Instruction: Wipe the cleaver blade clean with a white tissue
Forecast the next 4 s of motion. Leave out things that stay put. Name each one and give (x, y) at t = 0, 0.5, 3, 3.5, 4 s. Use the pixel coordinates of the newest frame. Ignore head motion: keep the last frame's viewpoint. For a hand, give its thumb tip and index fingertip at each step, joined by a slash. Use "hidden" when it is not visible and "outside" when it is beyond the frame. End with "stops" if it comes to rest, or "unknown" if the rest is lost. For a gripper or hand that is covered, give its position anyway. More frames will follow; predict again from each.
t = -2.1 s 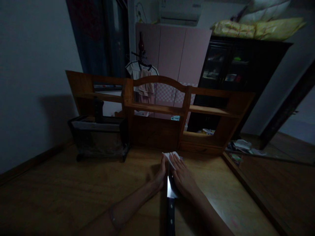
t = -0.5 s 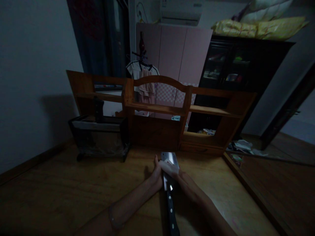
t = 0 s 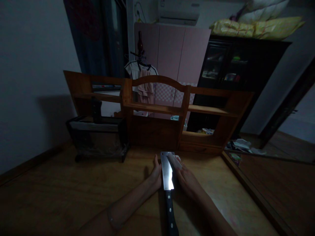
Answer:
right hand: (177, 169)/(173, 157) (171, 176)/(167, 162) (173, 177)/(168, 165) (177, 173)/(174, 164) (173, 170)/(172, 157)

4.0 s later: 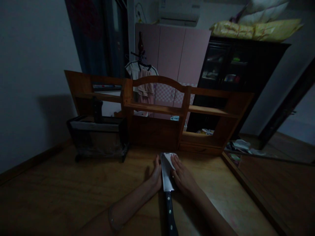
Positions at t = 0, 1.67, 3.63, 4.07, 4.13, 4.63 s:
white tissue: (170, 159) (174, 167) (175, 158) (166, 166) (165, 167) (172, 161)
right hand: (173, 171)/(172, 158) (179, 171)/(176, 171) (180, 170)/(177, 156) (169, 182)/(162, 165) (169, 183)/(160, 166) (175, 173)/(170, 159)

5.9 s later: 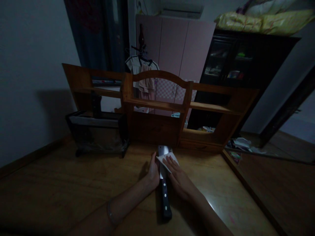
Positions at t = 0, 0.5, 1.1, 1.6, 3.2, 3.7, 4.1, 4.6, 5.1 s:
white tissue: (167, 160) (166, 160) (175, 156) (173, 157) (170, 160) (164, 163) (165, 161) stops
right hand: (170, 172)/(165, 159) (168, 174)/(162, 161) (176, 165)/(175, 151) (176, 166)/(173, 152) (172, 171)/(167, 159) (166, 176)/(160, 162) (168, 174)/(161, 160) (166, 176)/(160, 162) (166, 174)/(162, 159)

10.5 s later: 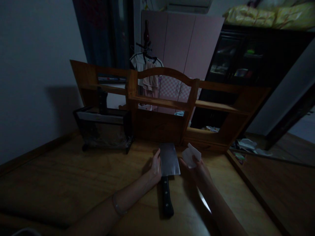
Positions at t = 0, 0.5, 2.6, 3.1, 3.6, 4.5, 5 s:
white tissue: (191, 155) (192, 153) (191, 156) (196, 154) (193, 153) (181, 154) (172, 158)
left hand: (161, 149)/(170, 151) (162, 149)/(170, 151) (161, 150)/(171, 153) (166, 149)/(176, 155) (167, 150)/(175, 154) (167, 151)/(174, 154) (168, 151)/(175, 151)
right hand: (195, 154)/(192, 148) (196, 153)/(193, 149) (198, 156)/(197, 152) (196, 155)/(193, 153) (192, 154)/(191, 154) (183, 162)/(178, 160) (170, 170)/(175, 152)

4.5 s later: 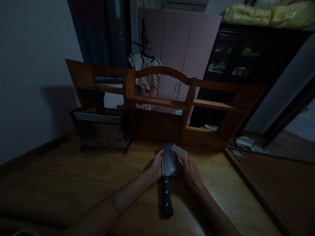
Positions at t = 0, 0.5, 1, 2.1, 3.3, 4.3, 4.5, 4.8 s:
white tissue: (179, 152) (171, 157) (194, 152) (190, 154) (167, 158) stops
right hand: (182, 160)/(176, 158) (169, 169)/(173, 150) (193, 155)/(191, 150) (191, 154)/(190, 151) (169, 167)/(163, 155) (171, 164)/(167, 152) (171, 165)/(166, 153) (170, 165)/(165, 154)

